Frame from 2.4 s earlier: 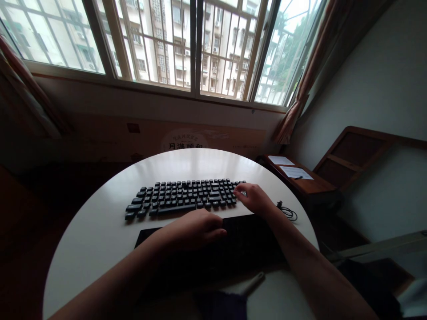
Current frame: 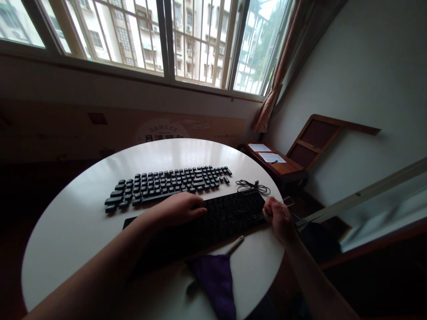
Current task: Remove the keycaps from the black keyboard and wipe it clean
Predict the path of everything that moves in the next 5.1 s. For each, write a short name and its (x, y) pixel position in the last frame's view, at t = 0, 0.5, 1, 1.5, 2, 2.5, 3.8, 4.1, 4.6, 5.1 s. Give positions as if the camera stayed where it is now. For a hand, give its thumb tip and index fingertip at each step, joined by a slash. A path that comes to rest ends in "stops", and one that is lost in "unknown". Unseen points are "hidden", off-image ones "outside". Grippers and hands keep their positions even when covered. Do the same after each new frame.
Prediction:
wire keycap puller: (280, 205) (261, 184) (220, 183) (231, 182) (212, 194) hidden hidden hidden (274, 185) (279, 200)
black keycap: hidden (244, 197) (201, 190) (201, 187) (197, 186) (224, 175) (220, 180) hidden hidden hidden
left hand: (206, 211)/(194, 217) (209, 210)/(195, 216) (206, 198)/(205, 200) (205, 189)/(201, 198) (205, 186)/(202, 194) (208, 192)/(200, 207) (211, 205)/(197, 216) stops
right hand: (270, 198)/(272, 213) (254, 174)/(256, 191) (209, 181)/(215, 196) (219, 176)/(216, 189) (204, 195)/(194, 188) (224, 181)/(220, 178) (222, 187)/(219, 184) (225, 167)/(222, 168) (267, 182)/(259, 184) (267, 194)/(268, 204)

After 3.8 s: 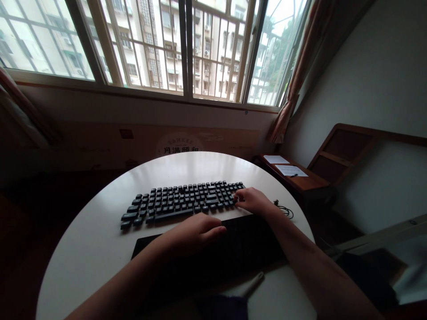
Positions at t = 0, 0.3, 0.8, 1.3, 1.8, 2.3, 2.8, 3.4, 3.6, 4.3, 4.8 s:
wire keycap puller: hidden hidden (302, 211) (308, 228) (306, 228) (300, 221) (312, 238) (320, 235) (317, 233) (229, 210) (261, 177)
black keycap: hidden hidden hidden hidden hidden hidden hidden (290, 242) (289, 241) (212, 211) (216, 204)
left hand: (227, 231)/(212, 241) (227, 232)/(211, 242) (228, 234)/(213, 241) (228, 233)/(212, 238) (229, 234)/(213, 240) (229, 234)/(213, 239) (229, 234)/(213, 239) (228, 234)/(213, 240) (228, 234)/(212, 240) (219, 215)/(223, 211) (217, 210)/(220, 201)
right hand: (238, 205)/(235, 202) (242, 184)/(239, 185) (293, 207)/(282, 208) (292, 220)/(294, 232) (290, 222)/(291, 235) (284, 221)/(290, 233) (296, 230)/(295, 244) (305, 226)/(304, 238) (304, 223)/(303, 235) (217, 211)/(218, 214) (251, 171)/(245, 186)

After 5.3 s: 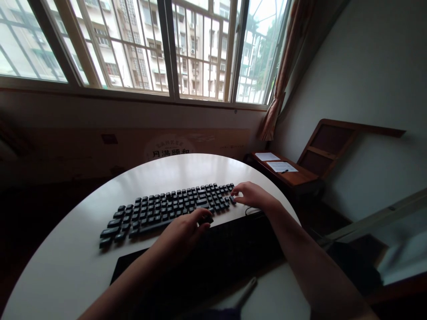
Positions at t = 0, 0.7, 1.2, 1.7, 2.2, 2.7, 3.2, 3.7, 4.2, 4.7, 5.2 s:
wire keycap puller: hidden hidden (221, 218) hidden hidden hidden hidden (253, 209) (293, 213) (305, 225) (307, 226)
black keycap: (207, 219) (208, 221) (207, 220) (238, 207) (235, 208) (233, 204) stops
left hand: (208, 224)/(211, 219) (209, 228)/(213, 221) (209, 228)/(203, 224) (211, 222)/(203, 228) (210, 224)/(203, 232) (211, 224)/(203, 234) (211, 223)/(202, 234) (211, 222)/(201, 237) (217, 244)/(201, 253) (216, 248)/(200, 252) (215, 252)/(200, 252)
right hand: (235, 200)/(231, 198) (235, 198)/(232, 196) (217, 226)/(206, 221) (243, 209)/(241, 207) (239, 211)/(236, 207) (238, 207)/(235, 204) (237, 208)/(235, 205) (235, 197)/(232, 193) (286, 202)/(270, 208) (293, 215)/(292, 230) (297, 214)/(296, 230)

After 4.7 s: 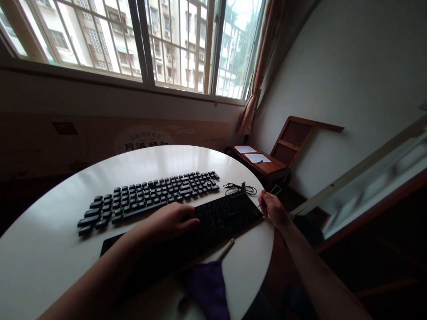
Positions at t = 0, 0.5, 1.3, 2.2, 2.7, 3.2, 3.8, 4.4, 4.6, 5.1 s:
wire keycap puller: (270, 197) (271, 198) (272, 198) (277, 199) (234, 201) (223, 175) (202, 203) hidden hidden hidden
black keycap: hidden hidden (257, 214) (258, 214) (206, 205) (185, 192) (188, 196) (219, 183) (220, 184) (219, 186)
left hand: (199, 222)/(185, 227) (198, 225)/(185, 227) (194, 233)/(204, 219) (194, 232)/(204, 220) (201, 212)/(201, 205) (186, 193)/(185, 202) (195, 200)/(196, 204) (200, 207)/(187, 221) stops
right hand: (261, 190)/(261, 203) (265, 190)/(264, 203) (265, 190)/(264, 203) (273, 190)/(270, 204) (224, 199)/(221, 211) (208, 171)/(203, 185) (193, 205)/(186, 199) (220, 185)/(217, 183) (221, 188)/(219, 185) (222, 190)/(218, 187)

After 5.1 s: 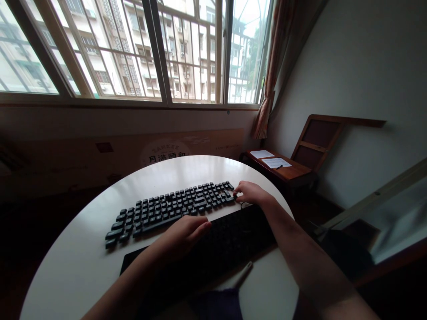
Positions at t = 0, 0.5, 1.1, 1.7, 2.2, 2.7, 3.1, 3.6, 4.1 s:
wire keycap puller: hidden hidden (208, 225) hidden hidden hidden hidden hidden (246, 298)
purple cleaning cloth: (220, 305) (220, 305) (220, 305) outside outside (256, 243) (272, 200) (263, 198) (253, 200)
left hand: (212, 224)/(200, 238) (207, 220)/(195, 232) (202, 232)/(196, 237) (186, 213)/(176, 225) (190, 213)/(182, 224) (238, 291)/(227, 295) outside (231, 316)/(231, 312) outside/(232, 316)
right hand: (238, 201)/(233, 197) (229, 195)/(226, 189) (206, 230)/(204, 222) outside/(235, 317) (237, 314)/(245, 315) unknown

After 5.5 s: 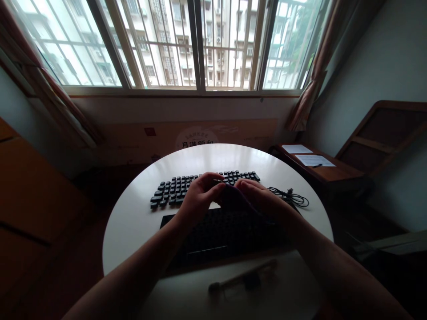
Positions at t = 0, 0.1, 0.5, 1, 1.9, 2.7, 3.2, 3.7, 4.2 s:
purple cleaning cloth: (232, 196) (227, 194) (226, 190) (225, 190) (228, 192) (174, 184) (153, 229) (165, 226) (165, 223)
left hand: (228, 186)/(225, 181) (226, 183)/(222, 180) (219, 178)/(220, 173) (225, 183)/(224, 176) (220, 189)/(228, 182) (165, 173)/(166, 170) (162, 228)/(166, 216) (171, 219)/(171, 215) (173, 215)/(170, 217)
right hand: (242, 185)/(237, 194) (241, 184)/(231, 191) (234, 190)/(226, 192) (229, 192)/(224, 194) (241, 185)/(240, 183) (241, 187)/(239, 181) (234, 199)/(232, 200) (235, 201)/(229, 201) (233, 208)/(225, 209)

